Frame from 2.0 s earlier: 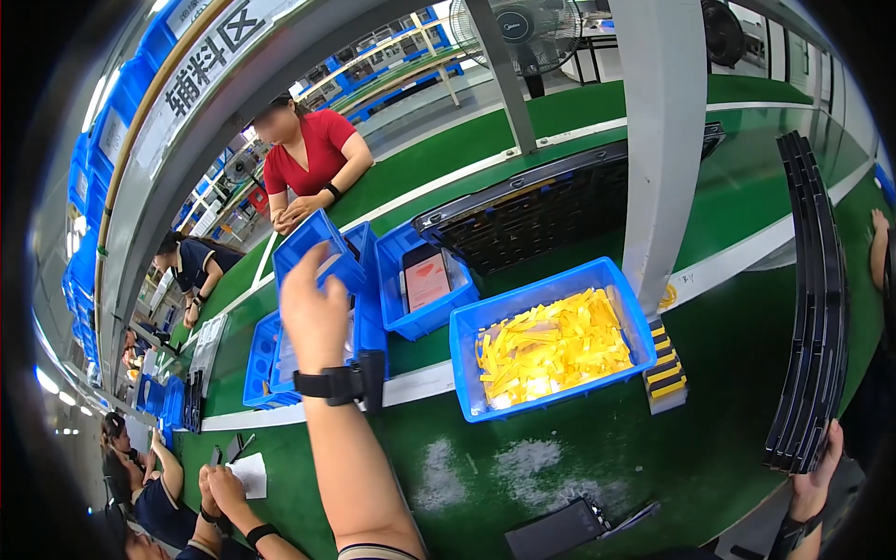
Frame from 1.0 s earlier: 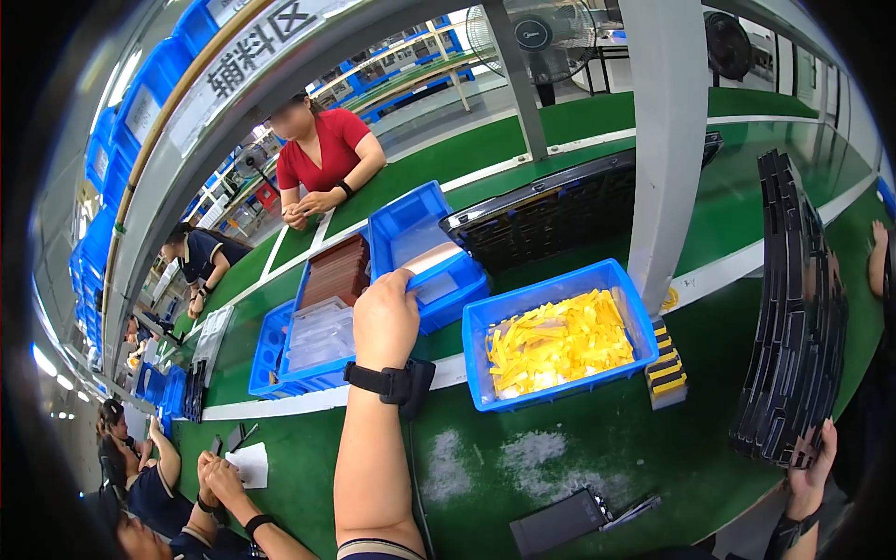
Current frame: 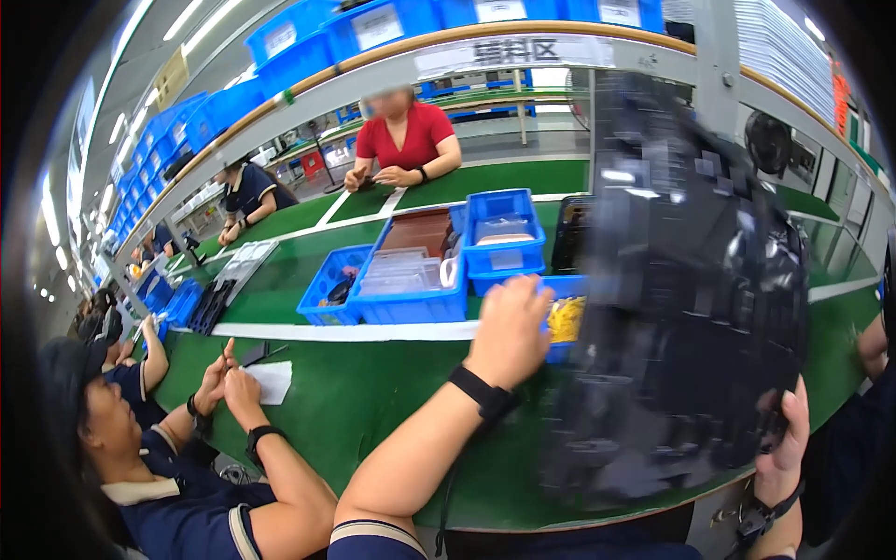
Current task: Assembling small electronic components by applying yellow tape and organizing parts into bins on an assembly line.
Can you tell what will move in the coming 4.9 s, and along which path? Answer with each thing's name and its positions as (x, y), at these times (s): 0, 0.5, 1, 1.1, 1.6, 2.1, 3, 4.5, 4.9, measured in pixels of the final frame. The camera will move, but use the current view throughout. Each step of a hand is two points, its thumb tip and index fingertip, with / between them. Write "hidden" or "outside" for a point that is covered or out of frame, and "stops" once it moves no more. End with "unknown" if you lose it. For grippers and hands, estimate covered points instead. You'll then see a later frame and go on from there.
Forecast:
stack of black plastic trays: (679, 294) (308, 300) (340, 336) stops
yellow and black striped tape sheet: (670, 352) (670, 352) (670, 352) (670, 352) (668, 344) (620, 344) (649, 339) (634, 389) (632, 396)
black battery with flex cable: (584, 454) (584, 454) (584, 454) (584, 454) (584, 454) (584, 454) (584, 454) (592, 415) (593, 417)
left hand: (535, 329)/(538, 285) (553, 405)/(555, 370) (535, 401)/(540, 375) (531, 397)/(535, 377) (561, 374)/(564, 357) (574, 388)/(577, 362) (524, 396)/(525, 388) (595, 406)/(596, 382) (596, 406)/(597, 385)
right hand: (787, 396)/(774, 355) (435, 257)/(429, 257) (620, 285)/(614, 268) (680, 313)/(681, 302) (669, 349)/(680, 355) (623, 353)/(625, 365) (639, 350)/(635, 350) (618, 391)/(618, 375) (612, 395)/(618, 378)

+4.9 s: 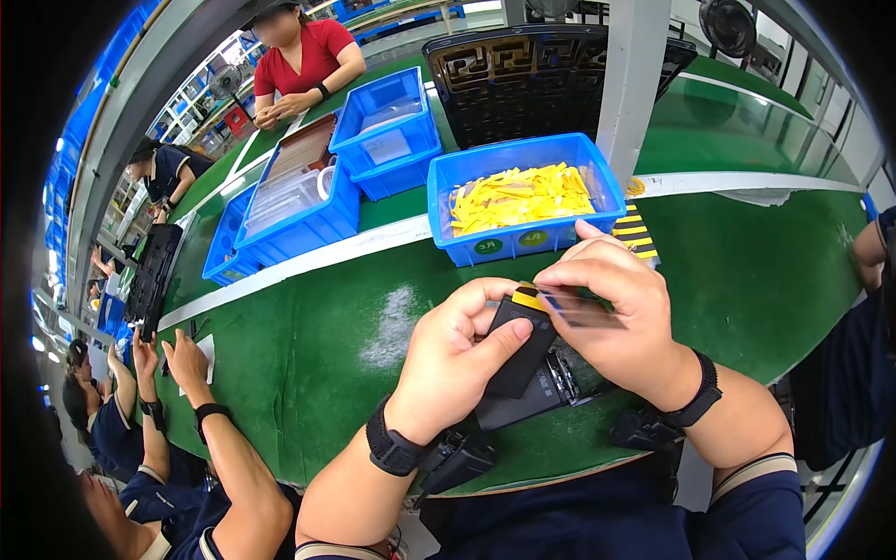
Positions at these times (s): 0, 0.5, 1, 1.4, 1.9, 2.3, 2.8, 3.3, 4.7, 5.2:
yellow and black striped tape sheet: (577, 307) (539, 344) (560, 376) (574, 357) (565, 349) (584, 328) (562, 283) (549, 296) (563, 299) (567, 296)
black battery with flex cable: (515, 346) (505, 341) (506, 330) (510, 320) (523, 340) (520, 334) (350, 313) (341, 317) stops
black battery with flex cable: (524, 396) (524, 396) (524, 396) (524, 396) (524, 396) (524, 396) (524, 396) (524, 396) (518, 347) (517, 350)
left hand: (524, 324)/(524, 292) (508, 316)/(508, 286) (513, 308)/(514, 281) (523, 323)/(513, 283) (525, 324)/(518, 286) (528, 330)/(518, 289) (345, 281)/(338, 272) (500, 312)/(505, 284) (526, 327)/(527, 302) (530, 329)/(529, 300)
right hand: (547, 307)/(549, 282) (560, 300)/(558, 285) (547, 330)/(549, 325) (547, 331)/(553, 320) (566, 320)/(556, 290) (560, 314)/(571, 286) (545, 304)/(551, 284) (536, 306)/(540, 288) (552, 305)/(547, 289) (541, 306)/(546, 290)

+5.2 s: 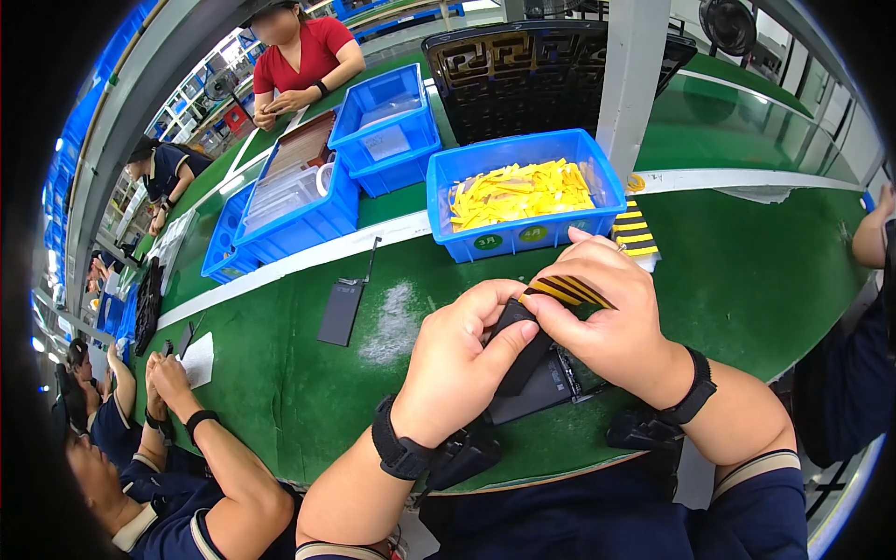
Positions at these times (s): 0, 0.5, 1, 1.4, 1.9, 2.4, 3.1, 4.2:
yellow and black striped tape sheet: (567, 291) (546, 310) (557, 314) (547, 337) (564, 294) (548, 274) (522, 288) (491, 267)
black battery with flex cable: (517, 346) (509, 334) (508, 320) (517, 337) (525, 333) (345, 300) (341, 310) (341, 310)
black battery with flex cable: (529, 391) (529, 391) (529, 391) (529, 391) (529, 391) (529, 391) (529, 391) (559, 380)
left hand: (529, 325)/(528, 295) (511, 316)/(508, 283) (507, 312)/(493, 272) (515, 318)/(513, 281) (524, 323)/(516, 289) (341, 268)/(334, 257) (464, 301)/(470, 276) (511, 402)/(508, 329)
right hand: (541, 302)/(545, 285) (564, 301)/(563, 290) (551, 314)/(554, 301) (562, 309)/(559, 290) (559, 303)/(567, 283) (545, 301)/(546, 272) (540, 283)/(533, 272) (505, 279)/(504, 275)

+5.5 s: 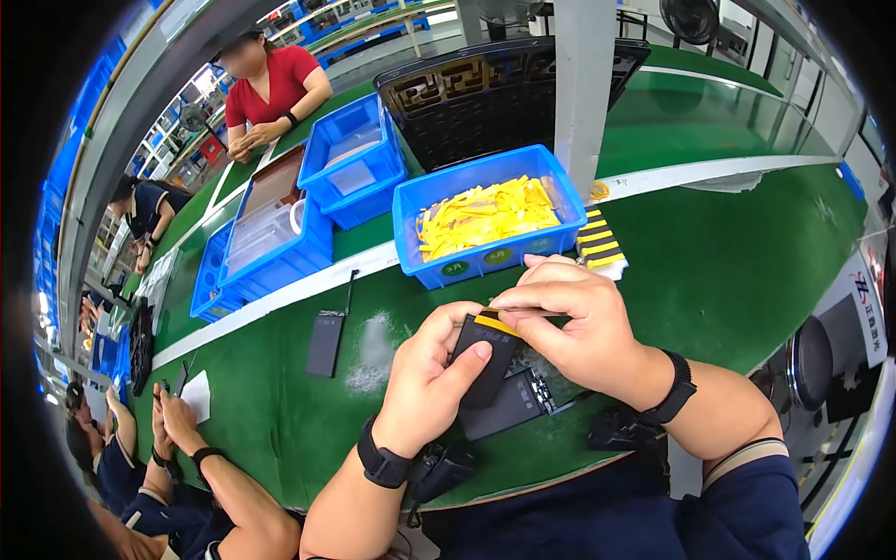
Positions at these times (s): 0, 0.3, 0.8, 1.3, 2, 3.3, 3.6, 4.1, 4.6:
yellow and black striped tape sheet: (521, 314) (521, 313) (518, 313) (497, 311) (482, 340) (509, 299) (504, 321) (491, 320) (507, 286)
black battery with flex cable: (480, 360) (480, 362) (479, 361) (472, 359) (471, 345) (480, 348) (404, 302) (324, 346) (324, 346)
left hand: (486, 348)/(486, 314) (487, 349)/(486, 313) (488, 348)/(487, 312) (472, 347)/(466, 309) (470, 338)/(459, 300) (488, 347)/(474, 309) (408, 308)/(396, 279) (458, 334)/(456, 298) (441, 334)/(430, 307)
right hand: (514, 317)/(504, 306) (518, 313)/(504, 304) (515, 315)/(504, 303) (502, 323)/(507, 309) (503, 340)/(504, 330) (516, 312)/(522, 300) (513, 332)/(519, 319) (504, 336)/(507, 320) (521, 288)/(519, 271)

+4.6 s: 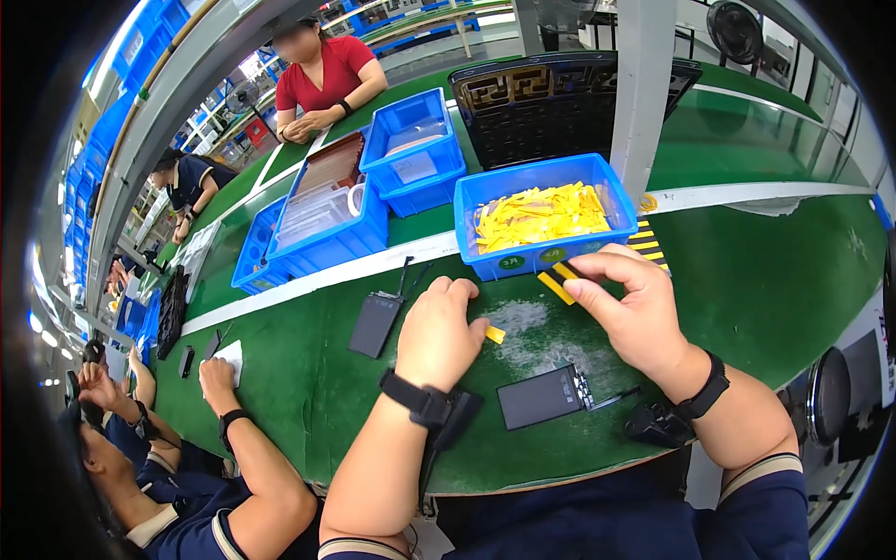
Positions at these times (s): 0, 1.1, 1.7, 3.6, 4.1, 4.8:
yellow and black striped tape sheet: (561, 281) (552, 309) (545, 301) (538, 306) (537, 307) (544, 310)
black battery with flex cable: (540, 398) (533, 350) (524, 348) (540, 351) (541, 352) (519, 329)
left hand: (488, 325)/(480, 297) (535, 329)/(536, 309) (526, 330)/(523, 300) (539, 333)/(528, 301) (544, 335)/(533, 302) (523, 327)/(518, 298)
right hand: (574, 285)/(573, 269) (568, 308)/(565, 297) (569, 312)/(571, 299) (567, 318)/(565, 300) (564, 317)/(562, 300) (563, 326)/(568, 314)

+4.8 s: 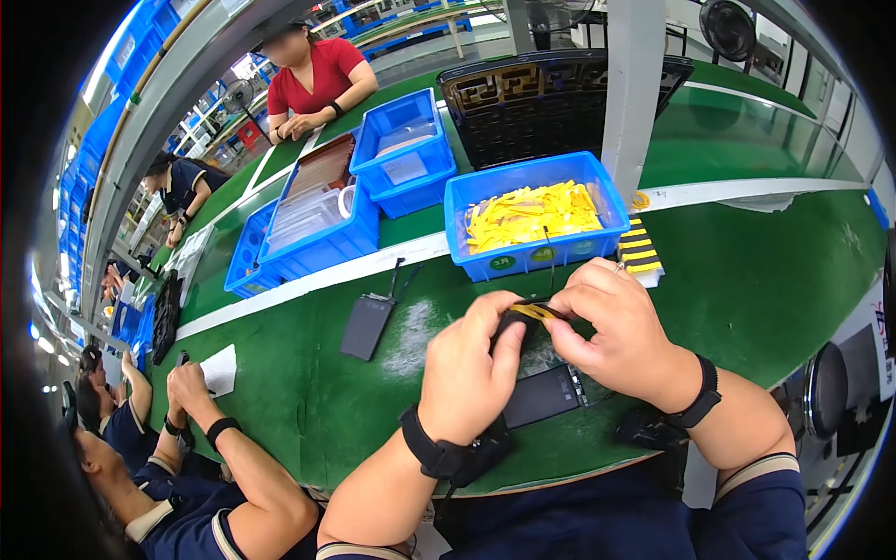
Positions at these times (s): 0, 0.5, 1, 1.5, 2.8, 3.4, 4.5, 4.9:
black battery with flex cable: (512, 330) (431, 328) (368, 326) stops
black battery with flex cable: (540, 396) (540, 396) (540, 396) (555, 393) (530, 353) (528, 351) (527, 340) (539, 352)
left hand: (517, 328)/(512, 299) (465, 306)/(454, 277) (509, 325)/(511, 299) (561, 417)/(564, 364) (532, 329)/(535, 311) (532, 337)/(530, 308) (525, 330)/(518, 295) (539, 332)/(527, 302)
right hand: (557, 327)/(562, 314) (552, 325)/(560, 316) (551, 314)/(552, 307) (562, 299)/(557, 288) (559, 304)/(553, 299) (557, 313)/(563, 304) (555, 326)/(557, 314) (561, 319)/(557, 301)

